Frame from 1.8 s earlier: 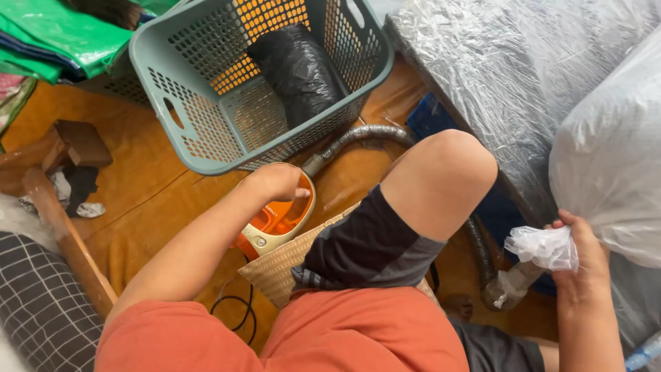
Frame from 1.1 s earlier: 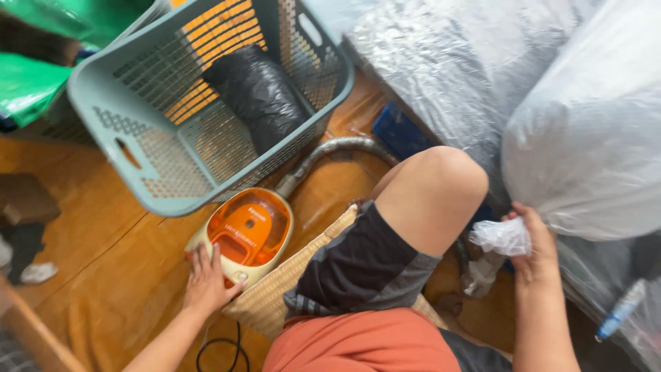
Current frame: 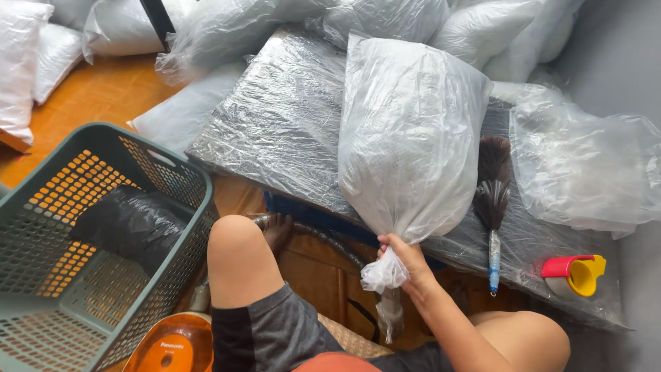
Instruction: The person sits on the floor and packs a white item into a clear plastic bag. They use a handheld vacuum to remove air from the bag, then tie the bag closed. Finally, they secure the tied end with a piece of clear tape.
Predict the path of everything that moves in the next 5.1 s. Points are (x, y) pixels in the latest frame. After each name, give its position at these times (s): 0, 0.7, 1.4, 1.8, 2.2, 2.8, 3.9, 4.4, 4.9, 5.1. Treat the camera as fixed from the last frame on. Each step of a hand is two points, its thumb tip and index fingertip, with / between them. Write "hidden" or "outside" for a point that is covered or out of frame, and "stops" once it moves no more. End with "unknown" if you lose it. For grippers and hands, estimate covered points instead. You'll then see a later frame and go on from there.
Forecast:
left hand: (159, 358)/(131, 348) (420, 164)/(399, 117) (412, 169)/(396, 123) (410, 169)/(397, 124) (410, 170)/(397, 127) (409, 171)/(397, 131) (408, 174)/(397, 135) stops
right hand: (378, 237)/(386, 247) (372, 248)/(382, 254) (364, 261)/(370, 274) (363, 256)/(369, 267) (362, 257)/(368, 266) (362, 256)/(366, 265) stops

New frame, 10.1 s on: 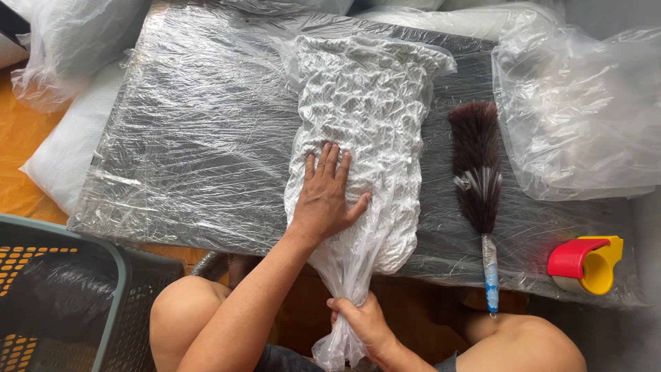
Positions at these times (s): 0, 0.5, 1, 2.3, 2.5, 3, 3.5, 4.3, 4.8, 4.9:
white pillow in a clear plastic bag: (359, 155) (359, 155) (359, 155) (362, 154) (360, 155) (360, 153) (360, 153) (364, 158) (374, 163) (371, 165)
left hand: (369, 195)/(348, 151) (369, 196)/(348, 152) (369, 196)/(348, 152) (367, 198)/(349, 153) (367, 198)/(348, 154) (417, 254)/(404, 190) (415, 251)/(405, 188) (328, 154)/(290, 154) (349, 160)/(308, 142) (345, 165)/(309, 152)
right hand: (332, 301)/(336, 309) (331, 301)/(336, 308) (331, 301)/(336, 307) (328, 308)/(338, 321) (329, 306)/(335, 315) (329, 306)/(333, 308) (328, 304)/(332, 309) (343, 306)/(355, 320) (342, 318)/(356, 319) (341, 319)/(353, 317)

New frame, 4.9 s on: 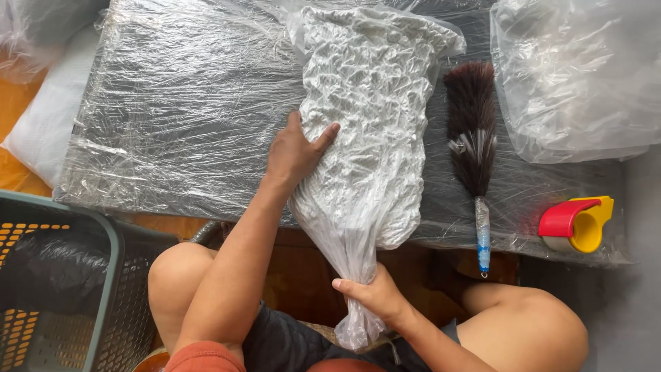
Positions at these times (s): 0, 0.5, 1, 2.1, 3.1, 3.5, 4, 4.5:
white pillow in a clear plastic bag: (364, 127) (364, 128) (365, 128) (372, 121) (368, 141) (363, 165) (355, 157) (353, 144)
left hand: (336, 127)/(299, 115) (421, 207)/(415, 150) (425, 197)/(412, 149) outside/(367, 2) (460, 37)/(373, 59) (428, 176)/(401, 82) (385, 151)/(369, 82) (382, 125)/(368, 63)
right hand: (335, 282)/(347, 280) (335, 280)/(331, 284) (336, 280)/(343, 281) (332, 286)/(338, 285) (343, 288)/(350, 290) stops

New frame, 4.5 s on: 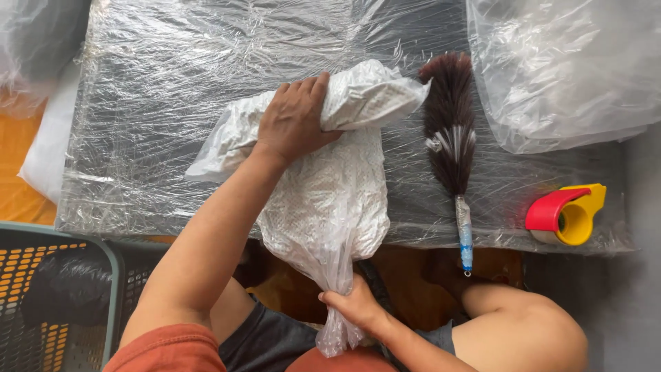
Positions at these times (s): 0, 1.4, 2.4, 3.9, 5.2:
gray vacuum hose with nozzle: hidden hidden hidden (359, 347) (322, 345)
left hand: (348, 133)/(326, 75) (407, 101)/(360, 80) (327, 124)/(278, 80) (294, 183)/(265, 171) (289, 311)/(301, 300)
right hand: (323, 295)/(331, 296) (325, 293)/(335, 294) (325, 291)/(334, 294) (320, 288)/(329, 289) (306, 228)/(294, 234)

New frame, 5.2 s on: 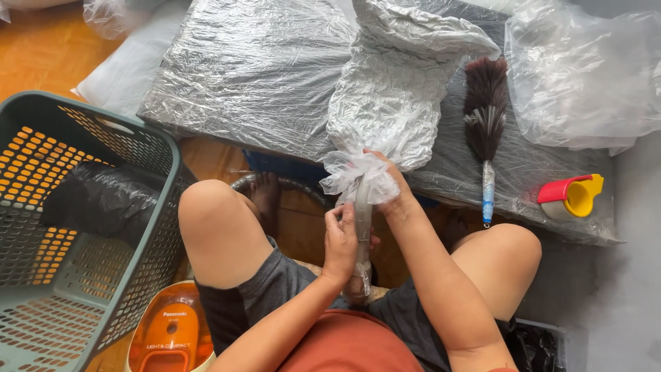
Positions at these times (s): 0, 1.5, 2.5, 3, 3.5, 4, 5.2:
white pillow in a clear plastic bag: (398, 83) (386, 85) (397, 83) (399, 81) (403, 88) (398, 96) (387, 117)
gray vacuum hose with nozzle: (359, 253) (348, 241) (314, 235) (384, 210) hidden hidden (443, 238)
left hand: (346, 205)/(349, 210) (363, 253)/(343, 230) (305, 223)/(311, 229) (386, 190)/(375, 201) (405, 198)/(401, 196) (420, 199)/(415, 199) outside/(144, 369)
right hand: (363, 152)/(350, 158) (365, 145)/(365, 150) (374, 175)/(376, 178) (388, 182)/(393, 188) (391, 183)/(396, 192) (394, 185)/(404, 191) (397, 186)/(407, 186)

